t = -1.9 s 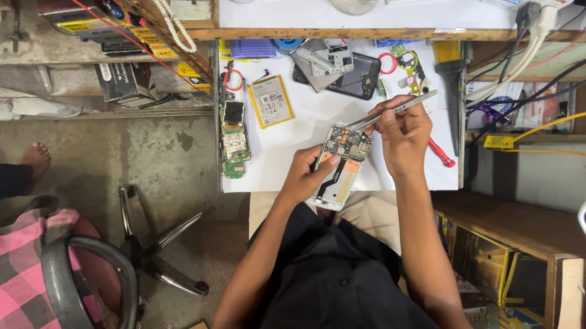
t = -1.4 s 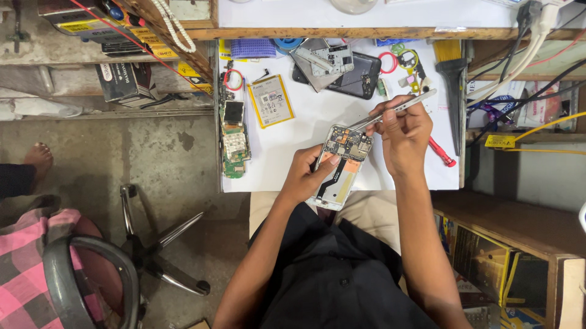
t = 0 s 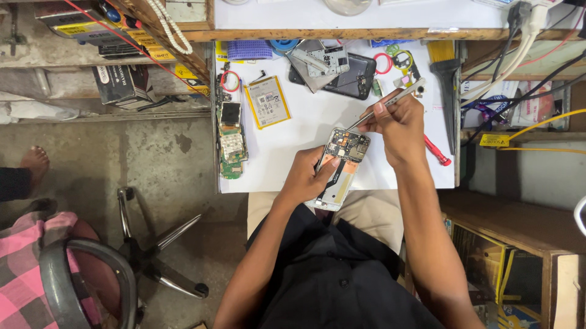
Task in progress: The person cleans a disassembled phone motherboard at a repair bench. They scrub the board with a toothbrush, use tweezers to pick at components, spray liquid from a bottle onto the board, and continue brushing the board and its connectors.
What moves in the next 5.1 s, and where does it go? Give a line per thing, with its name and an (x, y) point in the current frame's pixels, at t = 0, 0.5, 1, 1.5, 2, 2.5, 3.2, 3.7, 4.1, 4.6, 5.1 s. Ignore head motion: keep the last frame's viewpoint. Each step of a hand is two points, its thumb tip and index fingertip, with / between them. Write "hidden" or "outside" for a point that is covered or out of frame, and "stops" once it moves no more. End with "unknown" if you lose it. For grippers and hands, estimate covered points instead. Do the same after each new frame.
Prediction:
white phone frame with ribbon cable: (336, 171) (335, 164) (332, 163) (332, 163) (333, 162) (318, 157) (326, 152) stops
black phone motherboard: (347, 145) (344, 137) (342, 135) (342, 135) (342, 136) (322, 127) (328, 123) (330, 120) (333, 121) (333, 121) (339, 123)
metal tweezers: (386, 104) (377, 105) (374, 103) (373, 102) (374, 98) (372, 129) hidden hidden hidden hidden hidden
left hand: (338, 158)/(339, 157) (336, 151)/(333, 151) (334, 148)/(333, 149) (333, 148)/(336, 145) (333, 150)/(335, 150) (313, 145)/(322, 142) (324, 142)/(328, 139) (326, 143)/(329, 142) (326, 144)/(326, 144) (325, 141)/(326, 141) (328, 145)/(328, 144)
right hand: (376, 101)/(375, 103) (374, 88)/(373, 94) (372, 84)/(369, 93) (371, 85)/(365, 97) (375, 84)/(369, 93) (374, 120)/(373, 116) (329, 141)/(335, 111) (325, 137)/(329, 106) (327, 138)/(332, 107) (326, 136)/(335, 105) (330, 139)/(345, 107)

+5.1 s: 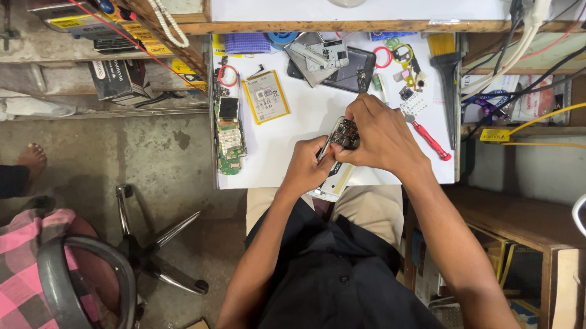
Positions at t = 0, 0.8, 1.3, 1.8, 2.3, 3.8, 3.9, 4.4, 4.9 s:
white phone frame with ribbon cable: (336, 162) (341, 147) (344, 149) (342, 150) (339, 150) (333, 164) (330, 165) (333, 154) (333, 154)
black phone motherboard: (346, 133) (339, 128) (335, 129) (332, 128) (330, 129) (318, 136) stops
left hand: (335, 153)/(335, 152) (330, 144)/(333, 140) (328, 147)/(313, 111) (327, 145)/(312, 111) (326, 145)/(314, 114) (314, 155)/(303, 126) (314, 154)/(304, 124) (316, 151)/(313, 120) (317, 151)/(316, 119)
right hand: (337, 148)/(352, 118) (346, 146)/(354, 114) (344, 147)/(349, 115) (342, 149)/(347, 113) (339, 149)/(345, 112) (331, 157)/(324, 121) stops

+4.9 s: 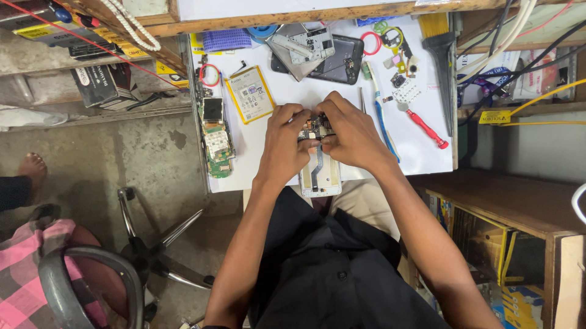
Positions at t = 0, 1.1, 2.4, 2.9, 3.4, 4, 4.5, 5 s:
black phone motherboard: (315, 127) (323, 127) (321, 121) (322, 118) (321, 113) stops
red screwdriver: (424, 126) (424, 126) (444, 124) (422, 94) (391, 69) (372, 69) (348, 84) (347, 83)
left hand: (315, 145)/(311, 113) (317, 147)/(315, 117) (318, 142)/(313, 112) (322, 140)/(313, 109) (323, 134)/(313, 103) stops
right hand: (327, 146)/(319, 113) (332, 145)/(333, 113) (447, 132)/(454, 124) (431, 93)/(431, 88) (380, 60)/(420, 28) (365, 60)/(400, 24) (343, 90)/(348, 75) (333, 82)/(344, 79)

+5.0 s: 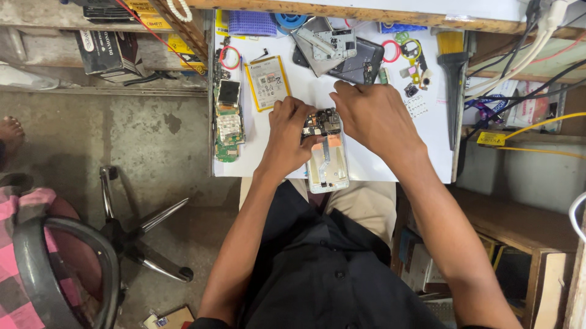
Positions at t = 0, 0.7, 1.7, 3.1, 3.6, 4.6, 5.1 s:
black phone motherboard: (320, 122) (322, 121) (322, 118) (321, 114) (320, 113) (319, 109) (319, 108)
red screwdriver: (348, 106) (347, 106) (348, 101) (380, 87) (416, 54) (437, 16) (447, 34)
left hand: (319, 140)/(315, 110) (320, 140)/(316, 110) (318, 136)/(315, 105) (318, 134)/(315, 103) (318, 133)/(315, 102) (318, 130)/(313, 97) (318, 129)/(313, 95)
right hand: (335, 100)/(344, 99) (356, 116)/(349, 93) (348, 108)/(346, 87) (371, 87)/(398, 54) (419, 31)/(415, 29) outside (472, 7)/(446, 16)

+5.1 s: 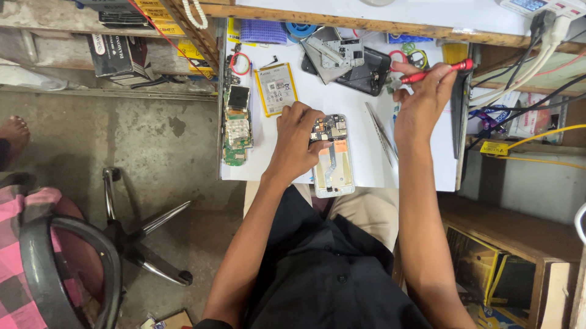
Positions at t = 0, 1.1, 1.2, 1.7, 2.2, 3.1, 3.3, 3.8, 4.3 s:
black phone motherboard: (328, 128) (325, 129) (325, 130) (324, 128) (323, 121) (317, 122) (316, 121) stops
red screwdriver: (434, 72) (401, 140) (398, 145) (370, 157) (364, 160) (411, 156) (435, 145) (428, 151) (428, 151)
left hand: (326, 145)/(323, 118) (324, 148)/(321, 119) (324, 149)/(321, 119) (322, 144)/(322, 117) (315, 125)/(316, 112) (304, 122)/(301, 116) (304, 122)/(301, 115) (302, 121)/(299, 114) (298, 121)/(296, 114)
right hand: (453, 53)/(434, 58) (418, 135)/(397, 143) (409, 140)/(393, 148) (380, 152)/(364, 157) (371, 157)/(358, 160) (407, 158)/(411, 152) (431, 154)/(439, 154) (410, 164)/(413, 171) (340, 187)/(336, 198)

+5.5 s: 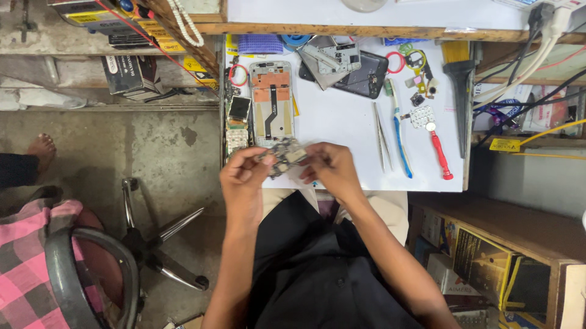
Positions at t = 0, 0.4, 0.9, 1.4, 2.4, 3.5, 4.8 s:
black phone motherboard: (283, 156) (341, 149) (340, 146) (340, 143) (333, 145) (323, 144) (320, 141)
blue and white toothbrush: (397, 129) (397, 129) (397, 129) (397, 129) (392, 131) (341, 145) (297, 141)
clear plastic bottle: (363, 4) (363, 4) (363, 4) (363, 4) (363, 4) (363, 4) (385, 33)
left hand: (271, 161)/(265, 151) (333, 147)/(330, 140) (328, 149)/(325, 128) (337, 157)/(332, 133) (329, 157)/(322, 137) (332, 160)/(324, 147) (302, 134)/(307, 139)
right hand: (311, 158)/(305, 152) (350, 172)/(363, 136) (345, 164)/(359, 133) (378, 159)/(386, 146) (400, 141)/(406, 130) (344, 149)/(343, 148) (351, 49)/outside

